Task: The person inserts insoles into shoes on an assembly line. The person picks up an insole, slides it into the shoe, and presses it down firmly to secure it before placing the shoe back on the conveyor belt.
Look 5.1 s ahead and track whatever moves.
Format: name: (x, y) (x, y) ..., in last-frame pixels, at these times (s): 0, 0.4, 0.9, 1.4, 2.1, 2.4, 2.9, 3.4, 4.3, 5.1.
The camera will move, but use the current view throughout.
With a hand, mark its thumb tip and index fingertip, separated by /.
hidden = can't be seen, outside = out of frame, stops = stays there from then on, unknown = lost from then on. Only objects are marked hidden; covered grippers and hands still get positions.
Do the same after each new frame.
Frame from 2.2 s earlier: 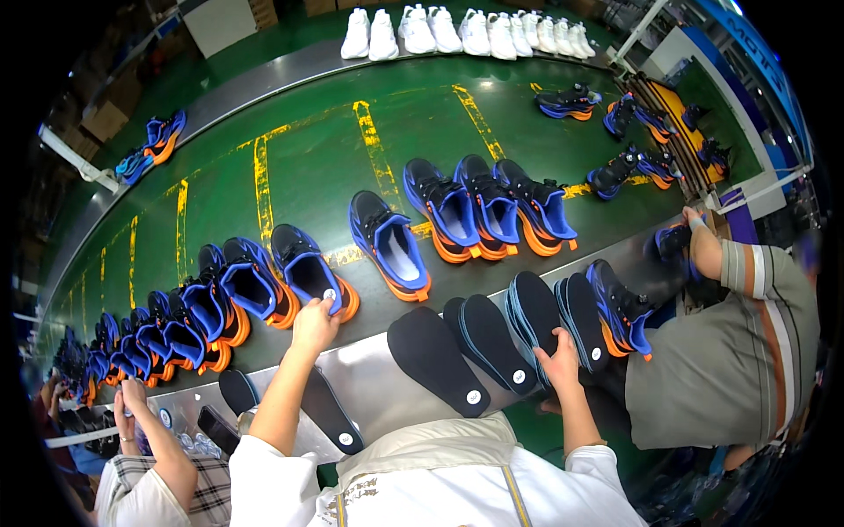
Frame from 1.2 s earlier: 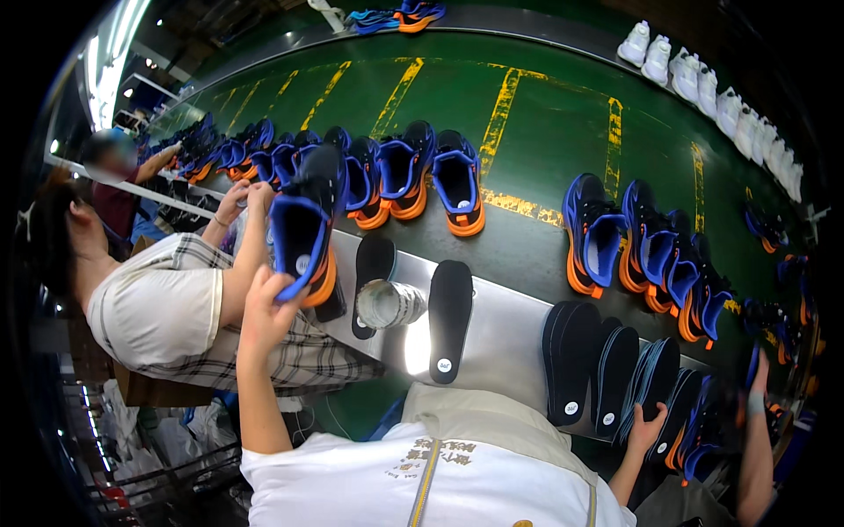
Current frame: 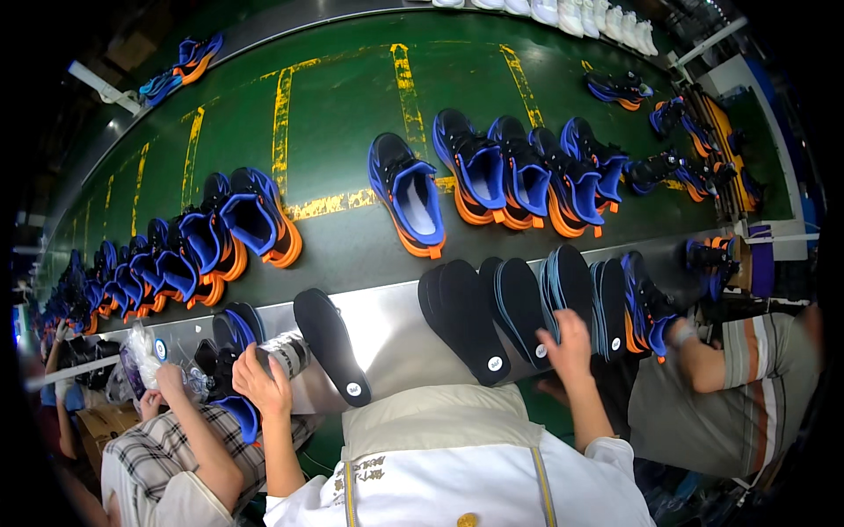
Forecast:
black, blue and orange sneaker: (406, 194) (406, 194) (408, 189) (411, 189) (414, 190) (413, 189) (419, 196) (372, 183) stops
black insole with blue underside: (571, 296) (543, 277) (417, 183) (420, 186) (427, 200) (430, 206) (444, 214) (417, 208) (374, 198) (374, 198)
black insole with blue underside: hidden hidden hidden hidden hidden hidden (594, 272) (610, 283) (478, 174) (471, 189)
left hand: (271, 360)/(253, 345) (395, 205)/(375, 166) (411, 156)/(399, 167) (407, 154)/(398, 153) (413, 166)/(411, 173) (410, 164)/(396, 150) (429, 211)/(422, 184) (432, 148)/(420, 119) (460, 150)/(452, 150) (450, 155)/(444, 158)
right hand: (542, 336)/(558, 314) (547, 325)/(569, 295) (436, 210)/(436, 207) (437, 225)/(441, 218) (440, 224)/(442, 216) (446, 253)/(459, 249) (472, 284)/(473, 268) (607, 320)/(621, 307) (478, 206)/(487, 197) (478, 217)/(478, 213)

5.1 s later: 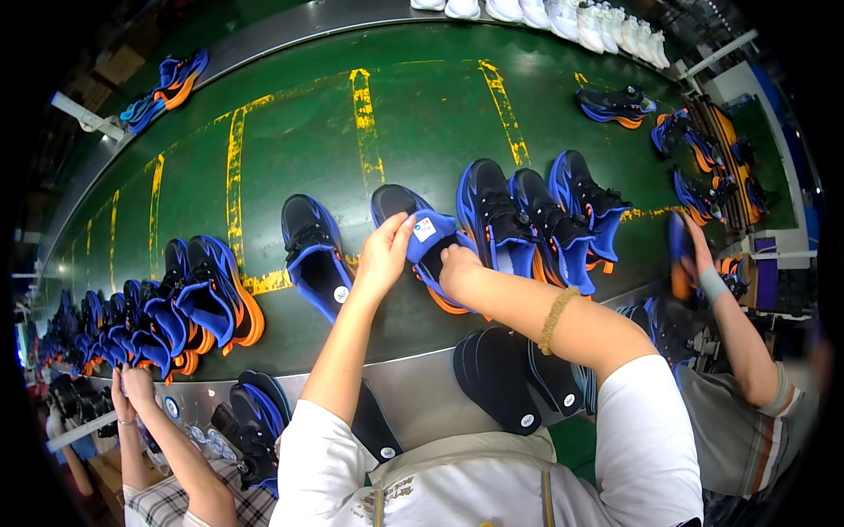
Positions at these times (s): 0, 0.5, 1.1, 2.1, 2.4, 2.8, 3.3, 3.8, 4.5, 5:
black, blue and orange sneaker: (497, 221) (497, 221) (497, 221) (487, 242) (486, 243) (490, 242) (491, 243) (490, 241) (485, 246) (485, 246)
black insole with blue underside: (437, 261) (448, 268) (420, 269) stops
black insole with blue underside: hidden (551, 366) (561, 356) (534, 260) (512, 252) (505, 253) (512, 261) (520, 270) (523, 257) hidden
black insole with blue underside: hidden hidden hidden hidden hidden hidden hidden hidden (630, 328) (653, 309)
left hand: (410, 222)/(406, 220) (432, 232)/(423, 201) (367, 234)/(365, 223) (488, 213)/(480, 213) (499, 213)/(483, 203) (505, 217)/(489, 207) (503, 224)/(489, 212) (512, 235)/(512, 211) (481, 182)/(498, 155) (559, 207)/(542, 199)
right hand: (450, 281)/(451, 273) (447, 311)/(467, 295) (529, 366)/(532, 341) (542, 283)/(547, 283) (511, 271)/(512, 261) (513, 270)/(512, 268) (506, 272)/(506, 269) (517, 303)/(522, 292) (619, 361)/(638, 339) (660, 317)/(656, 314)

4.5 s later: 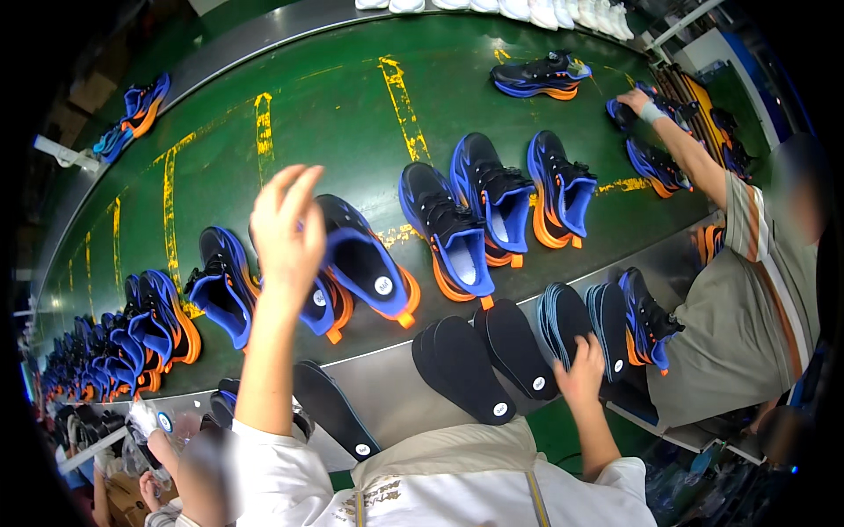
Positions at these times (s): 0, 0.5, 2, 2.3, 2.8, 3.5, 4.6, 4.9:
black, blue and orange sneaker: (446, 231) (443, 238) hidden hidden (438, 240) (436, 262) (415, 253) (415, 253)
black, blue and orange sneaker: (492, 198) (492, 198) (492, 198) (492, 198) (492, 198) (492, 198) (500, 216) (511, 224)
black insole with blue underside: (570, 324) (574, 311) hidden hidden hidden (467, 289) (434, 274) (434, 274)
black insole with blue underside: hidden hidden hidden hidden hidden (603, 322) (594, 303) (552, 246)
left hand: (309, 200)/(318, 169) (443, 202)/(430, 194) unknown
right hand: (559, 362)/(580, 337) (581, 319)/(577, 314) (486, 238)/(483, 227) (491, 234)/(488, 227) (488, 270)/(475, 260) (511, 348)/(507, 330) (607, 340)/(618, 315) (577, 278)/(581, 276)

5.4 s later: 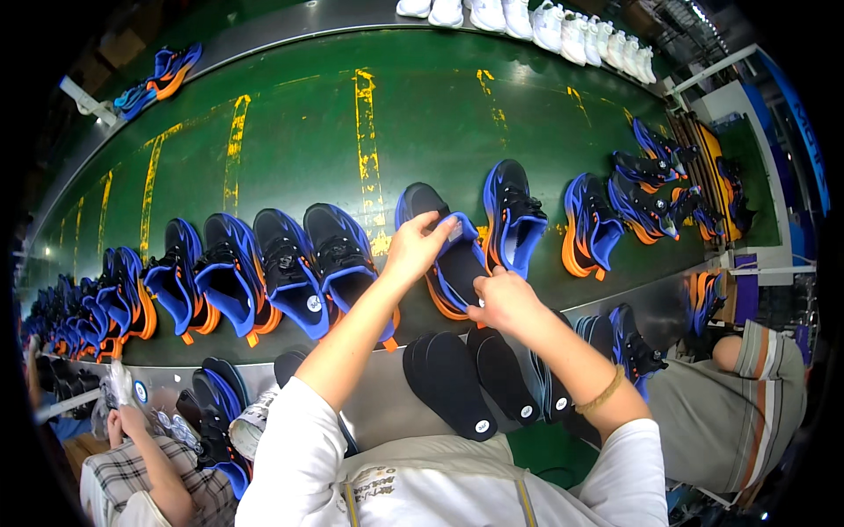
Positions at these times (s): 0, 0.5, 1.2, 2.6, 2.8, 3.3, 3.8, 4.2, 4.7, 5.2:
black, blue and orange sneaker: (440, 250) (440, 250) (439, 251) (441, 247) (442, 260) (433, 246) (429, 245) (424, 228) stops
black, blue and orange sneaker: (513, 220) (513, 220) (513, 220) (513, 220) (513, 220) (513, 220) (513, 220) (513, 220) (531, 238) (525, 236)
black insole with blue underside: (463, 270) (452, 267) (454, 266) (457, 272) (465, 288) (452, 260) (447, 259) (454, 236) stops
black insole with blue underside: hidden hidden hidden hidden hidden hidden (599, 347) (585, 343) (627, 318) (542, 244)
left hand: (450, 222)/(429, 215) (448, 224)/(442, 234) (451, 223)/(442, 233) (455, 249)/(449, 217) (457, 280)/(458, 255) (439, 233)/(435, 223) (425, 222)/(418, 218) (457, 165)/(457, 160) (538, 212)/(520, 207) (534, 211)/(518, 220)
right hand: (474, 310)/(482, 292) (459, 275)/(458, 269) (463, 285)/(479, 256) (469, 317)/(474, 302) (474, 350)/(477, 334) (442, 316)/(443, 273) (450, 331)/(449, 275) (574, 380)/(592, 357) (626, 315)/(621, 314) (535, 271)/(542, 259)

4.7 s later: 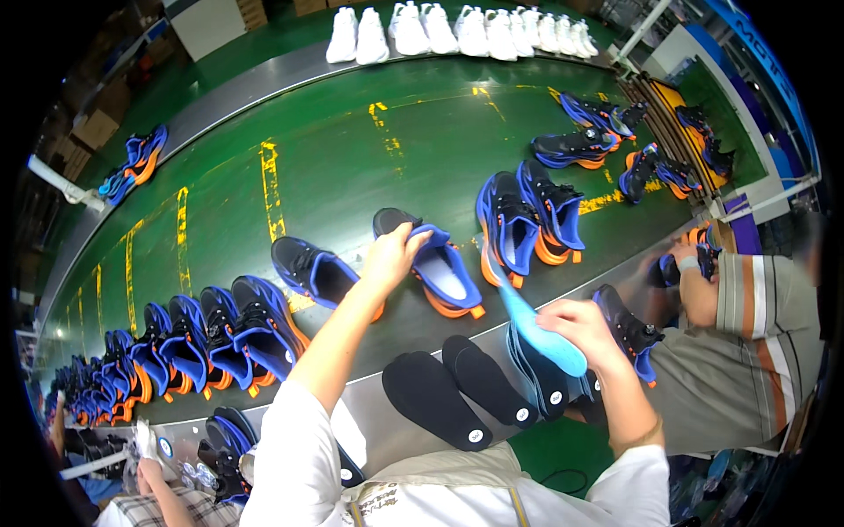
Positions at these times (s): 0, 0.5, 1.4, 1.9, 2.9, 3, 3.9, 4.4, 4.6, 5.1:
black, blue and orange sneaker: (429, 262) (420, 262) (426, 262) (425, 257) (424, 260) (426, 267) (411, 260) stops
black insole with blue underside: (538, 327) (436, 266) (442, 274) (440, 275) (435, 278) (440, 288) (430, 273) stops
black insole with blue underside: hidden hidden (478, 357) (478, 357) (478, 357) (485, 357) (525, 358) (604, 243) (567, 233) (524, 236)
left hand: (427, 234)/(411, 234) (421, 235)/(413, 248) (425, 241)/(418, 251) (444, 244)/(434, 232) (433, 265)/(422, 244) (434, 282)/(420, 265) (391, 236)/(387, 233) (528, 212)/(510, 206) (519, 190)/(503, 219) (509, 198)/(496, 215)
right hand: (544, 322)/(541, 322) (445, 293)/(453, 279) (453, 286)/(458, 281) (429, 277)/(423, 270) (476, 320)/(477, 310) (481, 340)/(482, 329) (537, 399)/(547, 372) (610, 286)/(612, 282) (571, 263)/(573, 263) (523, 258)/(526, 248)

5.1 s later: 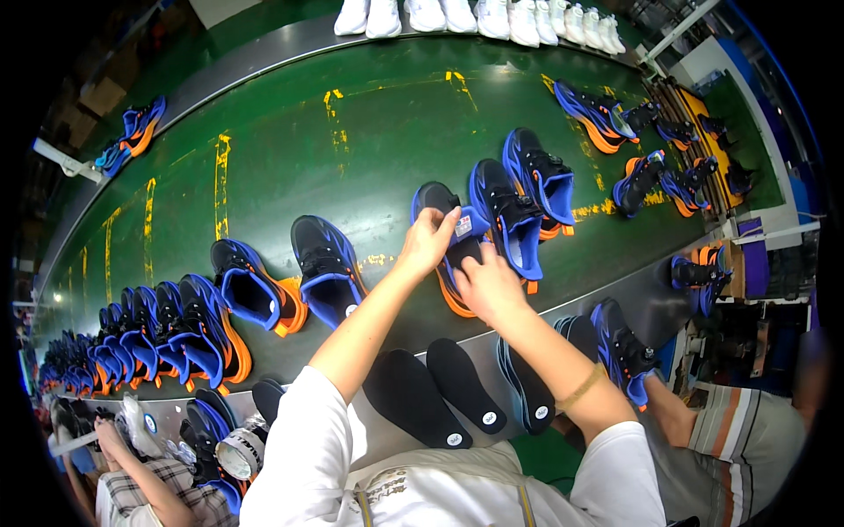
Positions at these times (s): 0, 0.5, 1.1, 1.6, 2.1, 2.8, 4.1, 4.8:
black insole with blue underside: (466, 257) (468, 257) (469, 261) (469, 272) (454, 282) stops
black insole with blue underside: hidden hidden hidden hidden (601, 347) (599, 300) (512, 247) (522, 251)
left hand: (456, 207)/(445, 224) (459, 212)/(451, 234) (456, 213)/(448, 197) (461, 251)/(457, 235) (375, 218)/(378, 229) (529, 206)/(512, 195) (518, 210)/(493, 218) (510, 231)/(508, 211)
right hand: (467, 280)/(475, 267) (468, 271)/(470, 270) (473, 286)/(475, 283) (482, 326)/(486, 311) (499, 338)/(508, 311) (600, 311)/(598, 310) (513, 267)/(512, 262) (516, 286)/(521, 280)

